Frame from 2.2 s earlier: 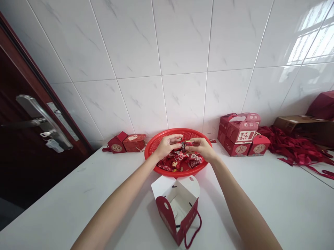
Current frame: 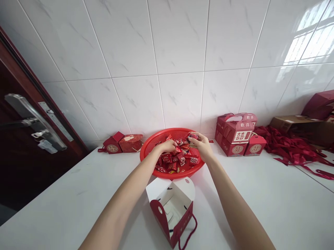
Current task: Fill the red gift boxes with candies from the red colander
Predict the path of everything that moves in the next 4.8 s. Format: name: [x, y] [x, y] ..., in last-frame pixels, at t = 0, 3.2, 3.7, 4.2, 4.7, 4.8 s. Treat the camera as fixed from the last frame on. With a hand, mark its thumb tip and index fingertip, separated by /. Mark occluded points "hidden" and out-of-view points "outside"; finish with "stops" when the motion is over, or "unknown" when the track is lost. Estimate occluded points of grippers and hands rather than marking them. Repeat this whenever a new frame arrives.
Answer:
red and yellow biscuit packet: hidden [188, 138] [184, 131] [165, 156] [160, 149] [158, 150]
small red and black wrapped candy: [190, 141] [196, 140] [197, 139] [180, 148] [179, 153] [178, 153]
red snack packet with gold edges: [194, 135] [199, 134] [202, 135] [185, 143] [183, 144] [182, 145]
left hand: [176, 153]/[177, 152] [187, 151]/[191, 145] [181, 133]/[183, 132] [162, 155]/[167, 146] [154, 145]/[162, 147] [153, 145]/[159, 152]
right hand: [188, 137]/[189, 134] [194, 134]/[195, 134] [196, 131]/[199, 134] [175, 147]/[175, 147] [172, 148]/[172, 147] [171, 150]/[171, 148]

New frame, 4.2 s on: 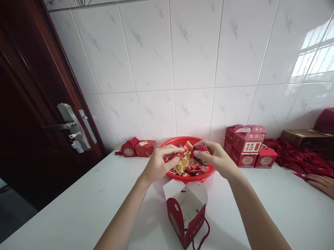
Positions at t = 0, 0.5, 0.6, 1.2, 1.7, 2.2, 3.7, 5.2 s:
red and yellow biscuit packet: [183, 159] [180, 152] [179, 153] [177, 156] [177, 157] [174, 152] [177, 155] [163, 213]
small red and black wrapped candy: [197, 152] [196, 156] [195, 156] [193, 159] [194, 159] [195, 158] [179, 226] [185, 228]
red snack packet with gold edges: [201, 148] [199, 148] [198, 149] [197, 153] [197, 154] [199, 154] hidden [204, 184]
left hand: [181, 157]/[185, 150] [177, 148]/[180, 151] [176, 148]/[179, 154] [174, 149]/[175, 158] [175, 150]/[172, 162] [170, 147]/[172, 153] [174, 152]/[175, 154] [171, 197]/[172, 208]
right hand: [193, 151]/[192, 151] [192, 151]/[190, 151] [191, 153]/[189, 151] [190, 158]/[187, 156] [189, 157]/[188, 156] [191, 157]/[189, 156] [182, 230]/[183, 239] [207, 190]/[199, 192]

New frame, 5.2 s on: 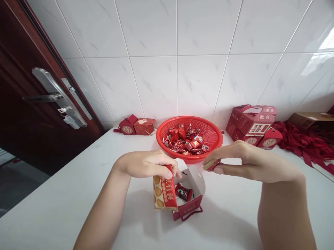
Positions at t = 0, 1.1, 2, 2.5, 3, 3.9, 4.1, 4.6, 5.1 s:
red gift box with cord handle: [187, 194] [190, 216] [183, 203] [183, 203] [181, 199] [183, 206] stops
red and yellow biscuit packet: [165, 190] [161, 199] [162, 178] [181, 165] [198, 194] [182, 211] stops
red snack packet with gold edges: [213, 165] [204, 172] [180, 198] [180, 194] stops
left hand: [173, 175]/[174, 186] [171, 189]/[171, 196] [171, 170]/[167, 174] [184, 155]/[182, 161] [178, 176]/[178, 171] [175, 176]/[175, 177] [179, 152]/[180, 154] [177, 159]/[175, 161] unknown
right hand: [214, 170]/[204, 172] [203, 174]/[199, 178] [187, 185]/[181, 186] [181, 169]/[185, 160] [193, 184]/[195, 187] [194, 178]/[191, 180] [198, 147]/[198, 151] [193, 162]/[194, 161] [192, 164]/[189, 162]

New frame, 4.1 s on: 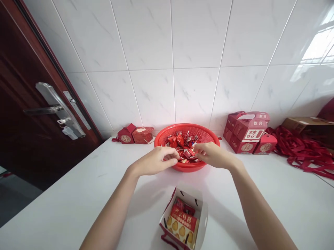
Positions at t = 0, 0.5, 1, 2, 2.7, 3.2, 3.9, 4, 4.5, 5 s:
left hand: [177, 160]/[178, 162] [176, 167]/[174, 170] unknown
right hand: [196, 154]/[196, 159] [192, 170]/[193, 169] [191, 172]/[188, 171] [196, 158]/[188, 147] [191, 161]/[186, 156] [193, 161]/[184, 157] [186, 166]/[183, 161] [187, 164]/[184, 160] [181, 166]/[183, 160] [184, 160]/[183, 157]

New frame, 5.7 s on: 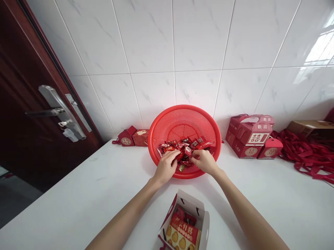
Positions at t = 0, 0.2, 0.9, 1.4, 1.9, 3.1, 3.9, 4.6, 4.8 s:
red plastic colander: [185, 142] [185, 142] [188, 140] [188, 143] [189, 140] [185, 136] [184, 136] [188, 136] [187, 135]
left hand: [174, 159]/[183, 152] [175, 160]/[184, 154] [179, 159]/[182, 154] [187, 168]/[188, 168] [189, 171]/[191, 169] [180, 166]/[184, 167] [186, 149]/[182, 134] [182, 132]/[185, 128] [181, 125]/[183, 121]
right hand: [191, 157]/[192, 161] [192, 158]/[193, 160] [191, 151]/[194, 157] [212, 141]/[215, 136] [212, 148]/[210, 145] [199, 152]/[196, 153] [200, 219]/[196, 207] [202, 222]/[198, 205] [204, 219]/[196, 207]

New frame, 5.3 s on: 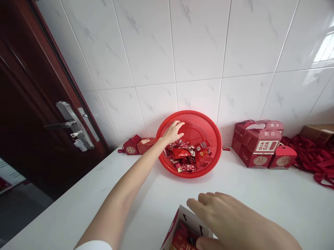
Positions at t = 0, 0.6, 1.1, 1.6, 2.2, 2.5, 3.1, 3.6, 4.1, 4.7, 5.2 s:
red gift box with cord handle: [185, 233] [181, 235] [181, 233] [181, 234] [183, 240] [185, 243] [209, 227] [199, 228] [205, 233] [205, 232] [200, 217]
left hand: [182, 133]/[184, 124] [173, 150]/[183, 145] [177, 148]/[184, 149] [178, 140]/[182, 137] [175, 145]/[177, 143] [175, 218]/[182, 217] [204, 245]/[210, 239] [192, 219]/[188, 204] [208, 224]/[210, 219] [208, 238]/[207, 230] [204, 214]/[203, 193]
right hand: [203, 237]/[195, 221] [202, 237]/[197, 229] [202, 231]/[197, 225] [200, 235]/[196, 227] [201, 235]/[197, 229] [209, 213]/[206, 221] [213, 186]/[211, 190] [205, 219]/[206, 222] [225, 232]/[210, 205] [212, 223]/[204, 200] [214, 225]/[203, 202]

